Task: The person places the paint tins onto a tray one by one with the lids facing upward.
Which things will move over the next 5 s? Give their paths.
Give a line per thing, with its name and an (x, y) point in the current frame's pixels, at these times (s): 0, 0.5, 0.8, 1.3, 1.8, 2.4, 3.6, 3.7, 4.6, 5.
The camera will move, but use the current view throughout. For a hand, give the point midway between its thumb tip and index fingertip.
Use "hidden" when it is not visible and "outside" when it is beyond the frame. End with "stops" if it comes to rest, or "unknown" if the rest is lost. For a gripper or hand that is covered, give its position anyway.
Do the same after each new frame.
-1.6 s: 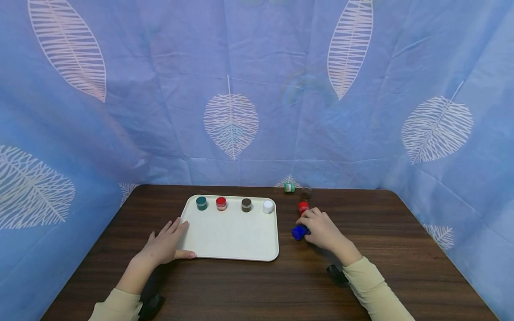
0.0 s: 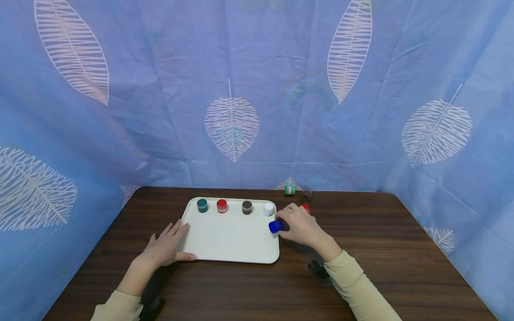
dark blue paint tin: (276, 226) (258, 224) (246, 224) (228, 223) (210, 222) (199, 222) stops
right hand: (282, 227) (264, 226) (252, 225) (231, 222) (214, 222) (202, 222) (201, 219) (204, 219) (236, 223) (253, 229)

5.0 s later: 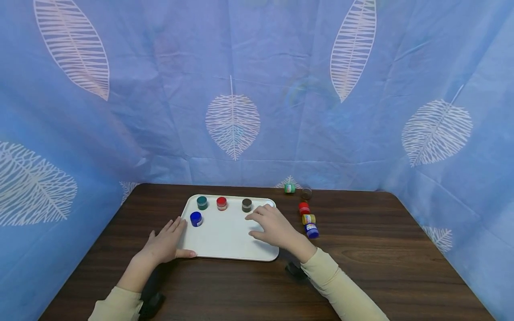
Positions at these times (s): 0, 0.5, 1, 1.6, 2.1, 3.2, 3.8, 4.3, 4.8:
blue paint tin with white label: (312, 231) (312, 231) (312, 231) (312, 231) (311, 232) (306, 232) (290, 227) (271, 222) (247, 220)
right hand: (254, 227) (274, 233) (298, 231) (317, 227) (316, 230) (307, 234) (293, 229) (275, 224) (252, 221)

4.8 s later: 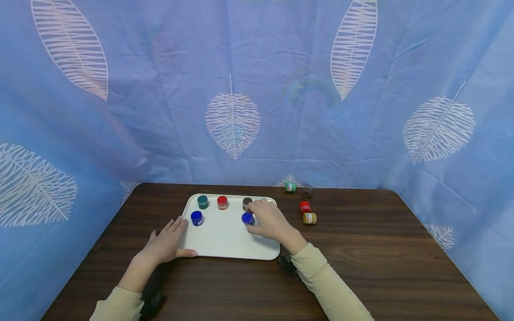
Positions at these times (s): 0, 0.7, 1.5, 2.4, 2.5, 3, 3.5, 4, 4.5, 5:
blue paint tin with white label: (248, 219) (226, 218) (221, 220) stops
right hand: (253, 220) (230, 219) (226, 219) (246, 214) (250, 213) (277, 208) (303, 204) (319, 208) (317, 216) (318, 219)

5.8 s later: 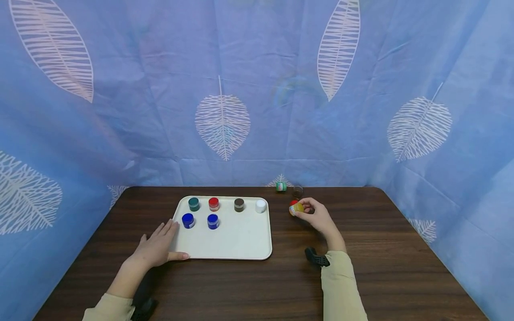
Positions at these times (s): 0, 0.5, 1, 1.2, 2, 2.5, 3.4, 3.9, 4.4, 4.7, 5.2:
yellow paint tin: (296, 210) (281, 206) (259, 212) (252, 215) (237, 221) stops
right hand: (303, 208) (286, 206) (262, 213) (255, 215) (240, 221) (243, 217) (274, 201) (293, 200) (300, 205) stops

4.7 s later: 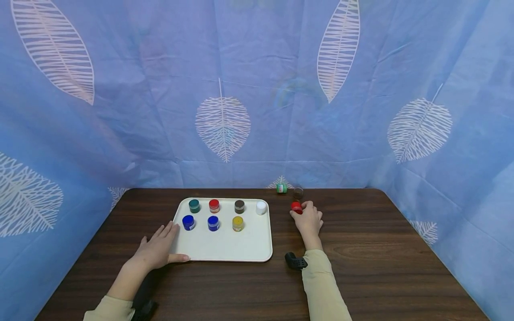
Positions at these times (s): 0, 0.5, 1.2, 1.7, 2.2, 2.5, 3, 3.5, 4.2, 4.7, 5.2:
red paint tin: (296, 208) (296, 207) (280, 203) (267, 209) (263, 218) (263, 221) stops
right hand: (302, 209) (302, 206) (284, 199) (271, 206) (266, 217) (265, 220) (264, 222) (270, 214) (296, 191) (302, 187) (303, 192)

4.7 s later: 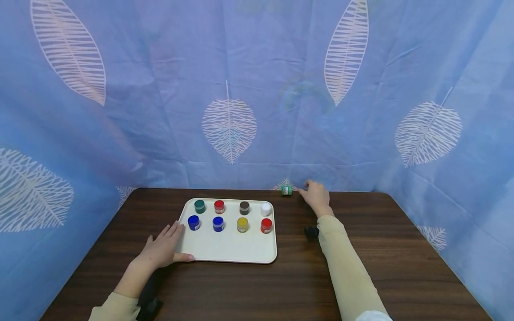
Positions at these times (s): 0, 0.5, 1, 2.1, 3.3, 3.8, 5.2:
brown paint tin: (303, 194) (303, 193) (304, 196) (300, 206) (254, 223) (231, 230) (191, 240)
right hand: (307, 189) (308, 194) (310, 196) (301, 208) (256, 224) (233, 230) (192, 239)

